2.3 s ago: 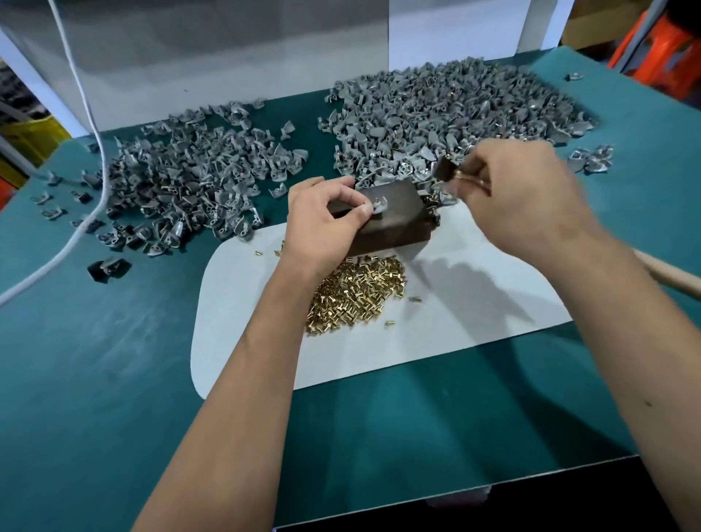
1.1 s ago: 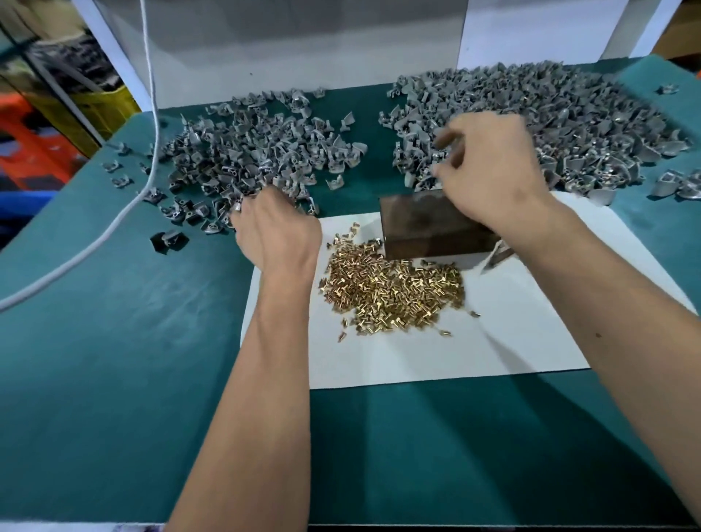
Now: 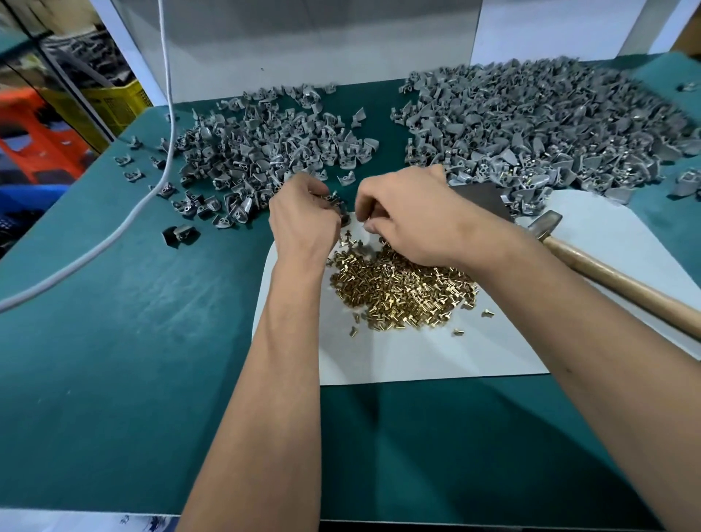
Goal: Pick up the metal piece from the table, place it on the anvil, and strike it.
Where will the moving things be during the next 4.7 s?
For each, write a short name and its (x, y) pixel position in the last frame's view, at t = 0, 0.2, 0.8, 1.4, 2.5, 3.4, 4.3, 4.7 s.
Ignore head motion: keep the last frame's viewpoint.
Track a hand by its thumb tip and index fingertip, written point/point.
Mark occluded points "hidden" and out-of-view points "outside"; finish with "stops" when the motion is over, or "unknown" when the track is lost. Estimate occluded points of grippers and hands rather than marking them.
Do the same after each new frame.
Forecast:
small grey metal piece: (336, 204) (359, 220) (368, 201) (446, 187) (458, 190) (461, 201) (457, 194) (459, 188)
left hand: (329, 214)/(328, 195) (350, 214)/(352, 202) (374, 204)/(371, 202) (451, 195)/(444, 181) (438, 197)/(453, 203) (448, 214)/(447, 209) (448, 208)/(451, 197) (454, 212)/(449, 177)
right hand: (369, 216)/(359, 221) (392, 214)/(391, 215) (464, 201)/(462, 195) (466, 200)/(465, 184) (471, 195)/(478, 177) (476, 204)/(484, 190) (470, 194)/(471, 188) (477, 187)/(474, 186)

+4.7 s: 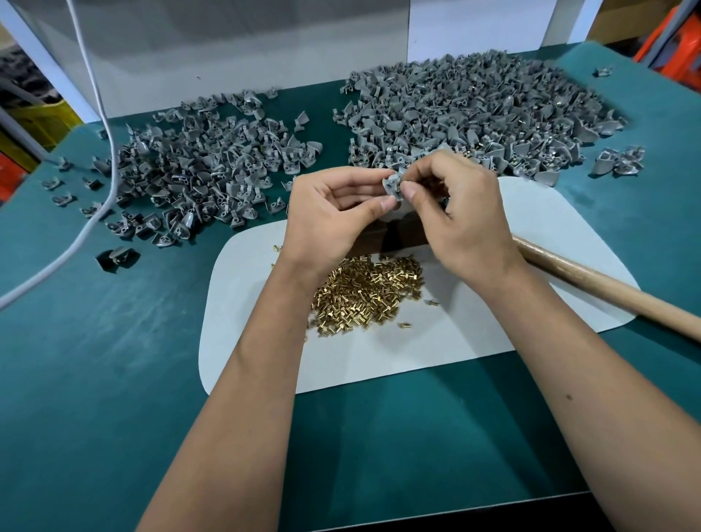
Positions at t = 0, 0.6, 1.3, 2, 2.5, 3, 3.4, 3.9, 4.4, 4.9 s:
wooden-handled hammer: (575, 274) (575, 274) (483, 224) (428, 155) (423, 108) (408, 161) (431, 101) (408, 161) (455, 155) (457, 232)
small grey metal piece: (392, 185) (393, 195) (394, 208) (393, 208) (393, 208) (391, 209) (391, 208) stops
left hand: (390, 209)/(382, 175) (392, 219)/(386, 187) (388, 214)/(391, 201) (383, 214)/(382, 208) (383, 215)/(380, 207) (382, 216)/(380, 208) (385, 217)/(383, 208) stops
right hand: (408, 183)/(406, 182) (406, 197)/(401, 196) (477, 239)/(496, 229) (426, 165)/(440, 197) (416, 127)/(421, 150) (411, 162)/(426, 181) (420, 126)/(429, 149) (408, 155)/(428, 175) (444, 167)/(456, 170) (434, 197)/(438, 187)

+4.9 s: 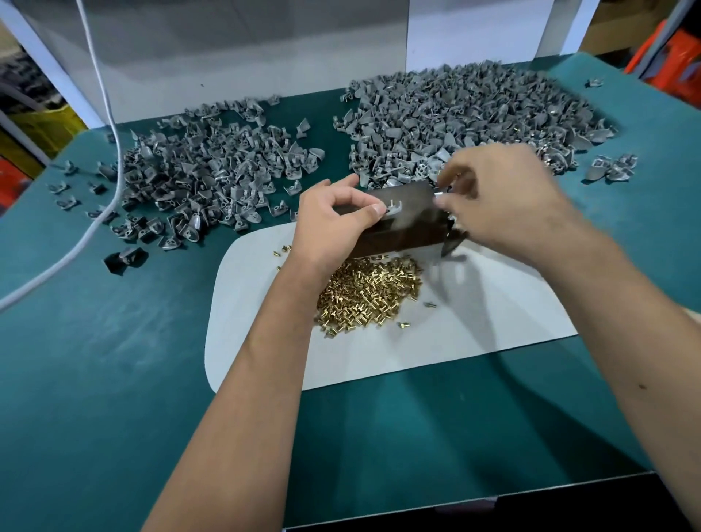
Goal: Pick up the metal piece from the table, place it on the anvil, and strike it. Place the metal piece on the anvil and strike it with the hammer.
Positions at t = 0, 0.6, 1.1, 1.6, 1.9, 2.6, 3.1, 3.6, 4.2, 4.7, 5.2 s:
wooden-handled hammer: (456, 235) (568, 271) (568, 271) (568, 271) (568, 271) (568, 271) (568, 271) (568, 271) (568, 271) (568, 271) (470, 226)
small grey metal piece: hidden hidden hidden hidden (296, 208) (334, 178) (376, 182) (379, 187) (386, 191) (401, 195) (394, 208)
left hand: (380, 212)/(387, 208) (241, 219)/(252, 201) (281, 207)/(288, 186) (281, 212)/(289, 206) (295, 206)/(293, 196) (345, 190)/(335, 174) (379, 204)/(371, 176) (384, 210)/(376, 182) (386, 218)/(381, 188) (396, 213)/(396, 187) (389, 215)/(389, 202)
right hand: (433, 201)/(437, 191) (402, 157)/(407, 141) (328, 207)/(327, 201) (319, 187)/(315, 186) (376, 189)/(370, 186) (432, 183)/(422, 171) (392, 189)/(387, 184) (394, 187)/(393, 186) (400, 193)/(396, 194) (419, 179)/(407, 187) (475, 238)/(502, 247)

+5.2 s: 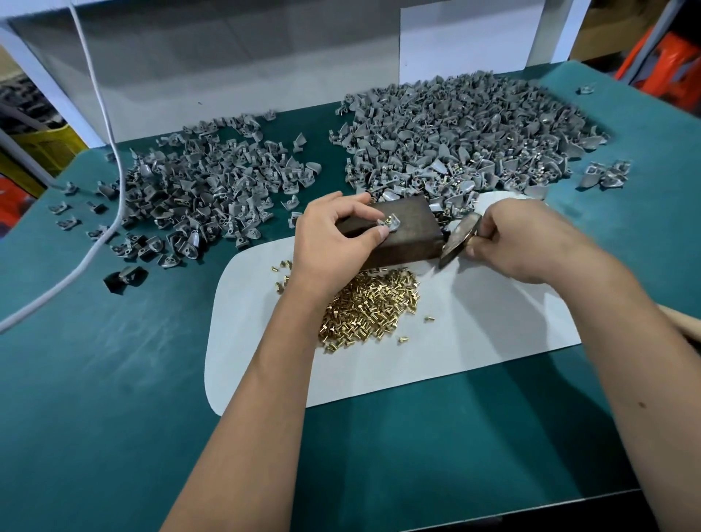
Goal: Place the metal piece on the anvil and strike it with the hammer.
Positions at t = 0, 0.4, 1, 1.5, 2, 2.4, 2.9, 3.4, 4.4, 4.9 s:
wooden-handled hammer: (466, 238) (434, 166) (426, 130) (403, 176) (402, 184) (400, 173) (469, 181) (563, 272) stops
small grey metal piece: (390, 222) (391, 223) (390, 224) (389, 225) (388, 227) (390, 224) (386, 222) (388, 216) (399, 210) (400, 210)
left hand: (385, 229)/(385, 216) (382, 230)/(383, 225) (383, 231)/(382, 225) (383, 233)/(384, 224) (382, 233)/(383, 222) (383, 233)/(384, 224) (377, 227)/(383, 221) (378, 220)/(381, 212) (386, 213)/(388, 209) (383, 209)/(388, 211)
right hand: (472, 248)/(499, 257) (440, 171)/(443, 203) (425, 148)/(431, 171) (408, 174)/(421, 191) (404, 187)/(417, 202) (410, 165)/(421, 181) (465, 191)/(486, 200) (395, 225)/(402, 204) (394, 221)/(399, 205) (392, 218)/(400, 206)

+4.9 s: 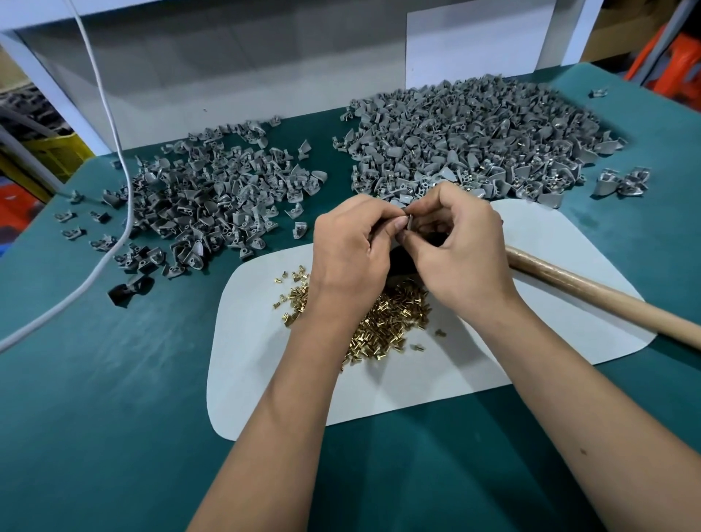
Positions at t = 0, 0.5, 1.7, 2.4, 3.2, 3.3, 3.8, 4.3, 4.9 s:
wooden-handled hammer: (580, 289) (580, 289) (485, 246) (431, 193) (496, 217) (487, 234) (580, 286) stops
small grey metal piece: (409, 222) (406, 220) (396, 232) (396, 235) (380, 222) (366, 213) (356, 213) (365, 203) (388, 214)
left hand: (391, 220)/(396, 223) (395, 221)/(398, 219) (406, 243)/(398, 220) (392, 246)/(390, 219) (382, 239)/(376, 215) (373, 232)/(366, 204) (351, 210)/(352, 199) (373, 219)/(359, 193) (390, 240)/(380, 209)
right hand: (400, 229)/(408, 217) (396, 234)/(406, 217) (495, 251)/(520, 261) (435, 203)/(451, 224) (509, 219)/(514, 223) (503, 238)/(511, 238) (372, 237)/(388, 229) (389, 213)/(388, 212) (398, 221)/(401, 200)

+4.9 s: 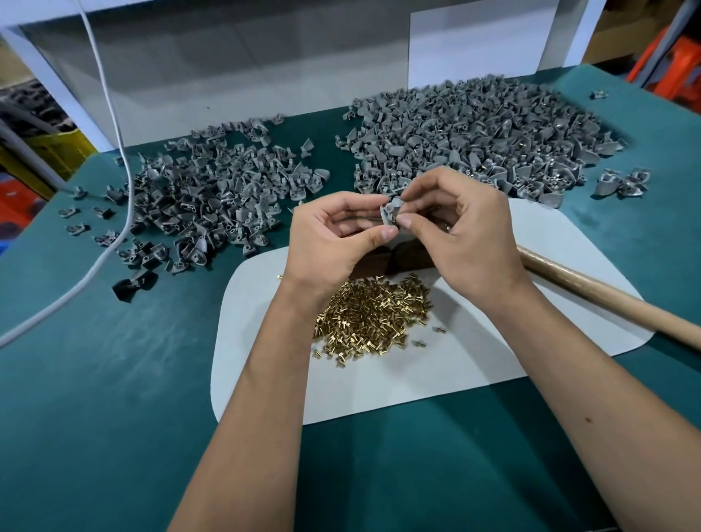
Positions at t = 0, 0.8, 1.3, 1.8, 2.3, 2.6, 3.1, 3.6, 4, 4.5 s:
wooden-handled hammer: (586, 289) (586, 289) (586, 289) (586, 289) (586, 289) (586, 289) (480, 233) (475, 157) (449, 137) (426, 183)
small grey metal piece: (391, 212) (393, 219) (385, 212) (390, 207) (400, 212) (402, 215) (399, 217) (402, 232) stops
left hand: (392, 237)/(383, 206) (400, 241)/(390, 213) (393, 235)/(383, 205) (389, 231)/(381, 204) (398, 231)/(392, 215) (403, 234)/(401, 216) (396, 222)/(396, 211) (391, 233)/(393, 223) (390, 234)/(395, 228) (390, 235)/(395, 229)
right hand: (401, 218)/(404, 197) (402, 223)/(413, 204) (398, 220)/(401, 203) (402, 212)/(401, 207) (413, 209)/(409, 208) (415, 212)/(409, 212) (495, 239)/(527, 239) (475, 168)/(483, 188) (441, 162)/(446, 177) (434, 181)/(453, 200)

